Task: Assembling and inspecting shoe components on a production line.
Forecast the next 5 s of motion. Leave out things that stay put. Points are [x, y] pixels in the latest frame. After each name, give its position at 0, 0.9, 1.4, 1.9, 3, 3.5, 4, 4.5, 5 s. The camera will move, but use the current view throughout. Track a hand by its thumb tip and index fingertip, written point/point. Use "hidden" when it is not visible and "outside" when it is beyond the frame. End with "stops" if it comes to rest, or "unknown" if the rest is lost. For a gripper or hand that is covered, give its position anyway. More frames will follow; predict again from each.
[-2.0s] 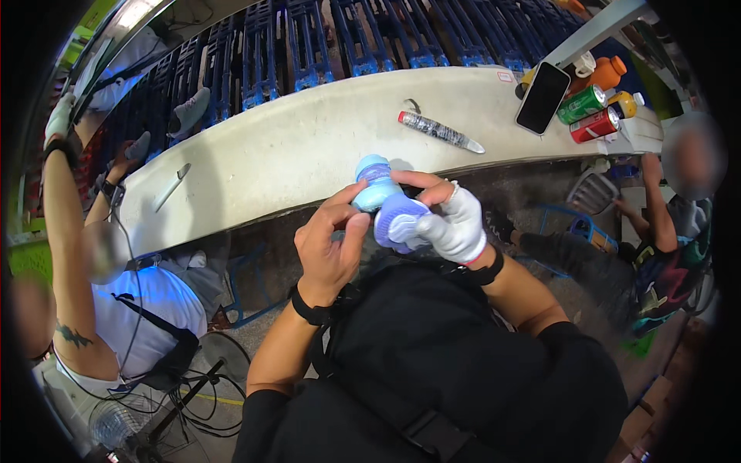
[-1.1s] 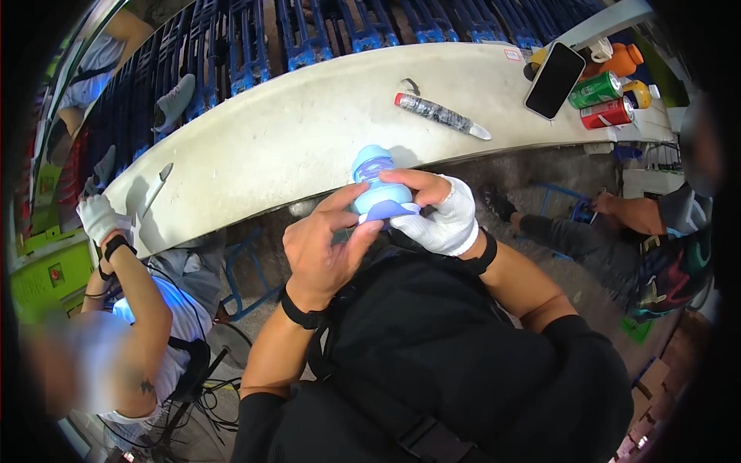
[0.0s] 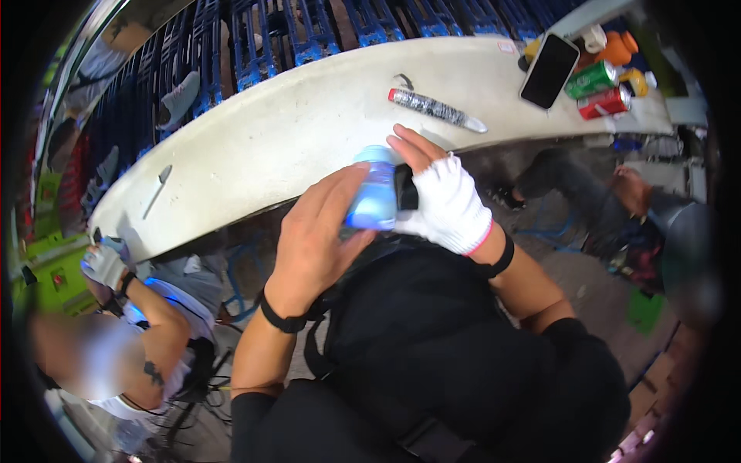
light blue knit shoe upper: [373, 188] [400, 179] [316, 212] [298, 152] [343, 185] [323, 204] [417, 147] [435, 127] [430, 117]
purple and white shoe sole: [370, 220] [421, 203] [302, 225] [332, 129] [356, 210] [335, 225] [429, 181] [428, 155] [427, 141]
light blue knit shoe upper: [179, 100] [179, 100] [179, 100] [179, 100] [179, 100] [179, 100] [179, 100] [193, 87] [292, 154]
left hand: [372, 227]/[365, 172] [404, 221]/[384, 200] [305, 229]/[282, 197] [326, 178]/[296, 139] [368, 256]/[330, 160] [330, 228]/[295, 215] [412, 223]/[368, 137] [195, 99]/[178, 82] [285, 166]/[274, 135]
right hand: [389, 213]/[392, 140] [409, 233]/[410, 193] [331, 219]/[323, 169] [350, 90]/[326, 86] [370, 209]/[366, 159] [353, 222]/[349, 170] [391, 204]/[425, 109] [433, 163]/[472, 111] [420, 152]/[458, 90]

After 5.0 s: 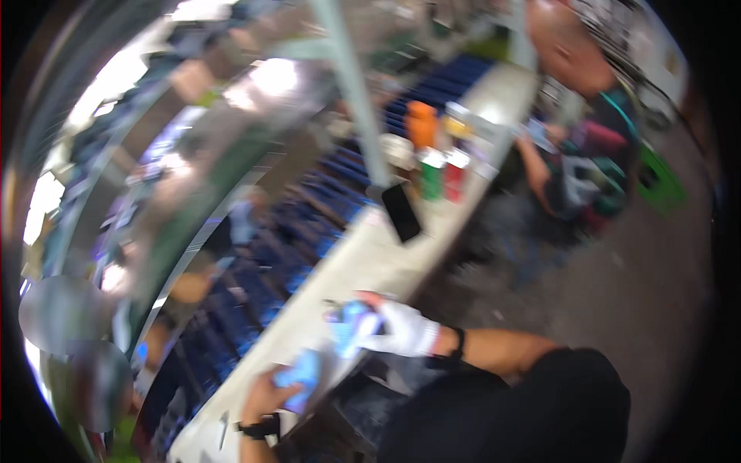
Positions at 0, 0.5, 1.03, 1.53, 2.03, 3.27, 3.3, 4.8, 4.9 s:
light blue knit shoe upper: [351, 325] [65, 126] [39, 198] [39, 198] [39, 198] hidden hidden hidden hidden
purple and white shoe sole: [361, 337] [78, 158] [46, 214] [46, 214] [46, 214] hidden hidden hidden hidden
light blue knit shoe upper: [300, 380] [307, 373] [332, 376] [328, 378] [326, 377] [336, 382] [336, 381] [332, 368] [331, 368]
purple and white shoe sole: hidden [116, 327] [116, 327] [116, 327] [116, 327] [367, 379] [365, 382] [347, 379] [344, 381]
left hand: [302, 387]/[287, 370] [327, 359]/[316, 338] [351, 372]/[335, 359] [352, 376]/[326, 368] [354, 370]/[328, 362] [354, 392]/[342, 398] [352, 391]/[342, 398] [353, 384]/[333, 394] [352, 386]/[331, 388]
right hand: [363, 345]/[361, 292] [113, 141]/[101, 98] [158, 326]/[154, 305] [103, 209]/[116, 190] [117, 261]/[112, 240] [378, 372]/[369, 358] [378, 378]/[368, 361] [355, 380]/[366, 365] [353, 385]/[365, 366]

